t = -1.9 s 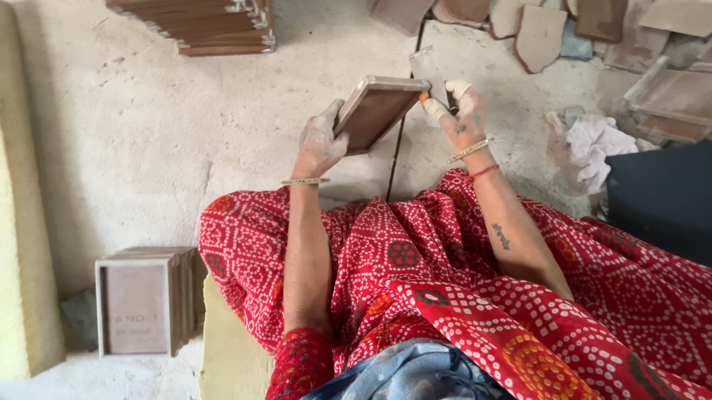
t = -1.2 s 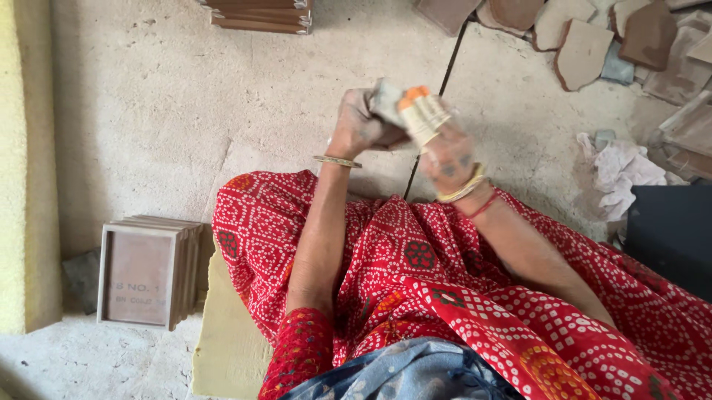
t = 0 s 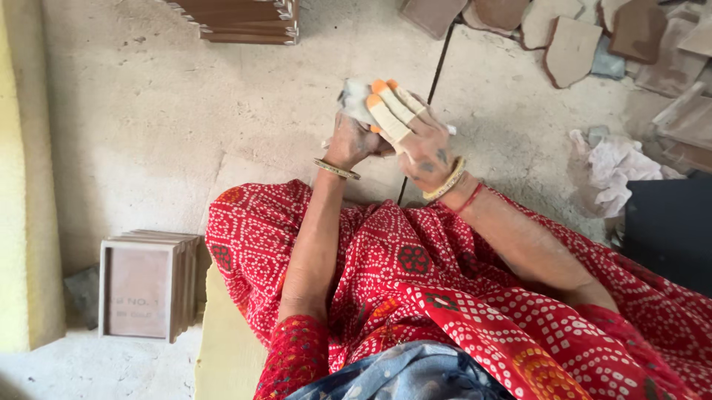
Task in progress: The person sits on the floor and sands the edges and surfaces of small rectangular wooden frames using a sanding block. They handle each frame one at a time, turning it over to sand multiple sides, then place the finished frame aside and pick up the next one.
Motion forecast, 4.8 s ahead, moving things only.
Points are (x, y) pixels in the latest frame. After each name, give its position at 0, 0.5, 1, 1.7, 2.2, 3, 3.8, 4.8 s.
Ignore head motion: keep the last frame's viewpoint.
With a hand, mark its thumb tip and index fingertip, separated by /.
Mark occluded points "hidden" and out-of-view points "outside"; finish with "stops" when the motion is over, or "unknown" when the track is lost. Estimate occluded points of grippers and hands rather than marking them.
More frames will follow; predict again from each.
small rectangular wooden frame with brown panel: (387, 129) (376, 121) (381, 127) (390, 131) (393, 132) (369, 101) (386, 117) (388, 122)
flat grey sanding block: (367, 106) (479, 106) (423, 103) (373, 97) (380, 100) (447, 126) (426, 144) (415, 109)
left hand: (398, 127)/(391, 119) (371, 115)/(357, 100) (389, 122)/(382, 113) (395, 114)/(385, 113) (409, 120)/(398, 119) (345, 78)/(347, 94) (364, 114)/(340, 95) (364, 119)/(342, 102)
right hand: (398, 132)/(382, 107) (492, 125)/(485, 109) (433, 132)/(427, 109) (391, 127)/(389, 108) (399, 130)/(393, 112) (463, 132)/(460, 121) (429, 153)/(440, 148) (419, 122)/(434, 115)

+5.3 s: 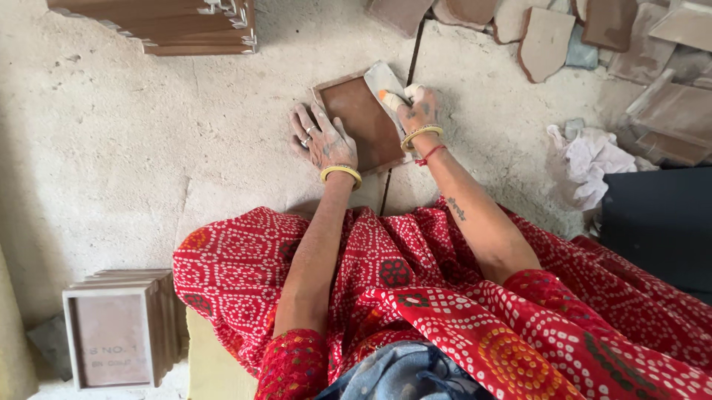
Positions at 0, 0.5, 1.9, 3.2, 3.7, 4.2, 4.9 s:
flat grey sanding block: (387, 90) (394, 93) (388, 65) (396, 92) (389, 68) (402, 97) (390, 63)
right hand: (391, 92)/(405, 86) (397, 103)/(409, 97) (383, 62)/(406, 39) (402, 98)/(421, 82) (390, 71)/(413, 62) (403, 100)/(422, 84) (391, 68)/(408, 45)

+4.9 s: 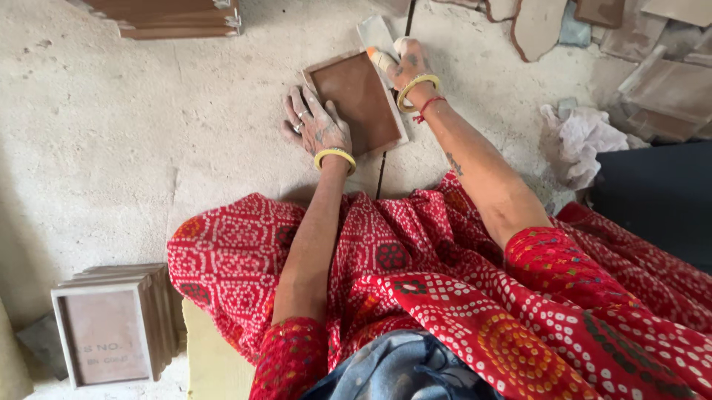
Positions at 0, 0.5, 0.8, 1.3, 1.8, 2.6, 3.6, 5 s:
small rectangular wooden frame with brown panel: (355, 106) (343, 95) (294, 93) (330, 96) (334, 104) stops
flat grey sanding block: (379, 43) (409, 134) (413, 124) (420, 119) (392, 108) (373, 48) (405, 106) (374, 53)
left hand: (327, 97)/(299, 77) (312, 89)/(283, 74) (266, 88)/(217, 93) (294, 100)/(270, 106) (290, 86)/(264, 73) (290, 86)/(261, 71) (289, 80)/(264, 70) (287, 88)/(273, 73)
right hand: (380, 49)/(397, 24) (400, 138)/(415, 139) (407, 129)/(416, 134) (414, 123)/(417, 130) (381, 110)/(399, 108) (373, 47)/(389, 29) (396, 116)/(405, 111) (367, 52)/(387, 32)

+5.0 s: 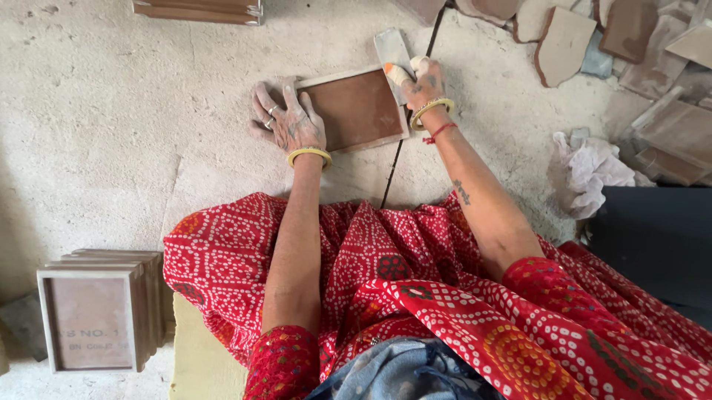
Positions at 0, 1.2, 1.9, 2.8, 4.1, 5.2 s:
small rectangular wooden frame with brown panel: (349, 109) (344, 101) (343, 95) (346, 98) (350, 106) (350, 107)
flat grey sanding block: (394, 59) (407, 103) (397, 81) (407, 122) (384, 90) (371, 26)
left hand: (302, 84)/(289, 67) (297, 83)/(278, 72) (293, 82)/(274, 63) (310, 92)/(282, 79) (322, 92)/(295, 71) (322, 90)/(296, 68)
right hand: (387, 57)/(410, 39) (407, 107)/(423, 93) (397, 78)/(412, 65) (401, 129)/(402, 130) (381, 103)/(390, 77) (367, 26)/outside

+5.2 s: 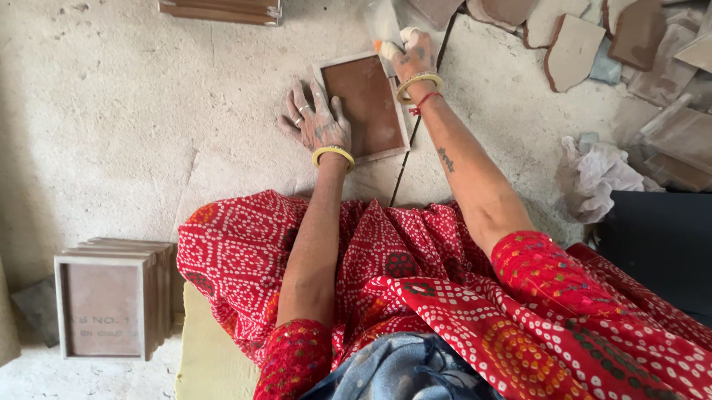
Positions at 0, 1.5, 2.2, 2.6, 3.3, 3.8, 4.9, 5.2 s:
flat grey sanding block: (385, 31) (414, 135) (404, 116) (436, 141) (416, 117) (410, 84) (421, 112) (412, 55)
left hand: (335, 92)/(311, 70) (333, 86)/(307, 67) (335, 83)/(303, 59) (318, 74)/(296, 72) (330, 92)/(304, 72) (330, 88)/(303, 66) (326, 88)/(306, 73) (325, 89)/(304, 73)
right hand: (380, 31)/(401, 6) (410, 144)/(423, 132) (411, 143)/(395, 112) (429, 151)/(430, 151) (411, 125)/(420, 130) (403, 84)/(417, 82) (410, 119)/(425, 119) (402, 68)/(426, 50)

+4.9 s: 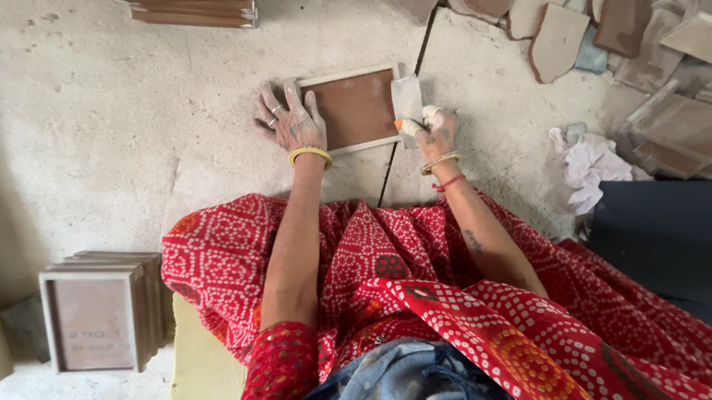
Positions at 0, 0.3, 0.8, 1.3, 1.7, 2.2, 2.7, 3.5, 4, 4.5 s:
small rectangular wooden frame with brown panel: (350, 110) (350, 112) (351, 112) (354, 112) (354, 110) (364, 109) (317, 107) (336, 107) stops
flat grey sanding block: (407, 108) (396, 50) (400, 55) (414, 99) (404, 52) (426, 109) (414, 127) (396, 117) (394, 116) (387, 79)
left hand: (310, 88)/(288, 73) (308, 89)/(286, 73) (308, 86)/(288, 71) (312, 86)/(292, 74) (313, 79)/(295, 66) (332, 88)/(308, 74) (304, 63)/(257, 26) (324, 70)/(294, 46) (334, 74)/(304, 49) (331, 79)/(307, 59)
right hand: (397, 115)/(412, 115) (386, 64)/(410, 45) (389, 56)/(411, 38) (395, 112)/(408, 109) (395, 67)/(417, 53) (420, 117)/(414, 108) (404, 140)/(405, 132) (367, 122)/(377, 119) (375, 115)/(356, 95) (363, 78)/(358, 52)

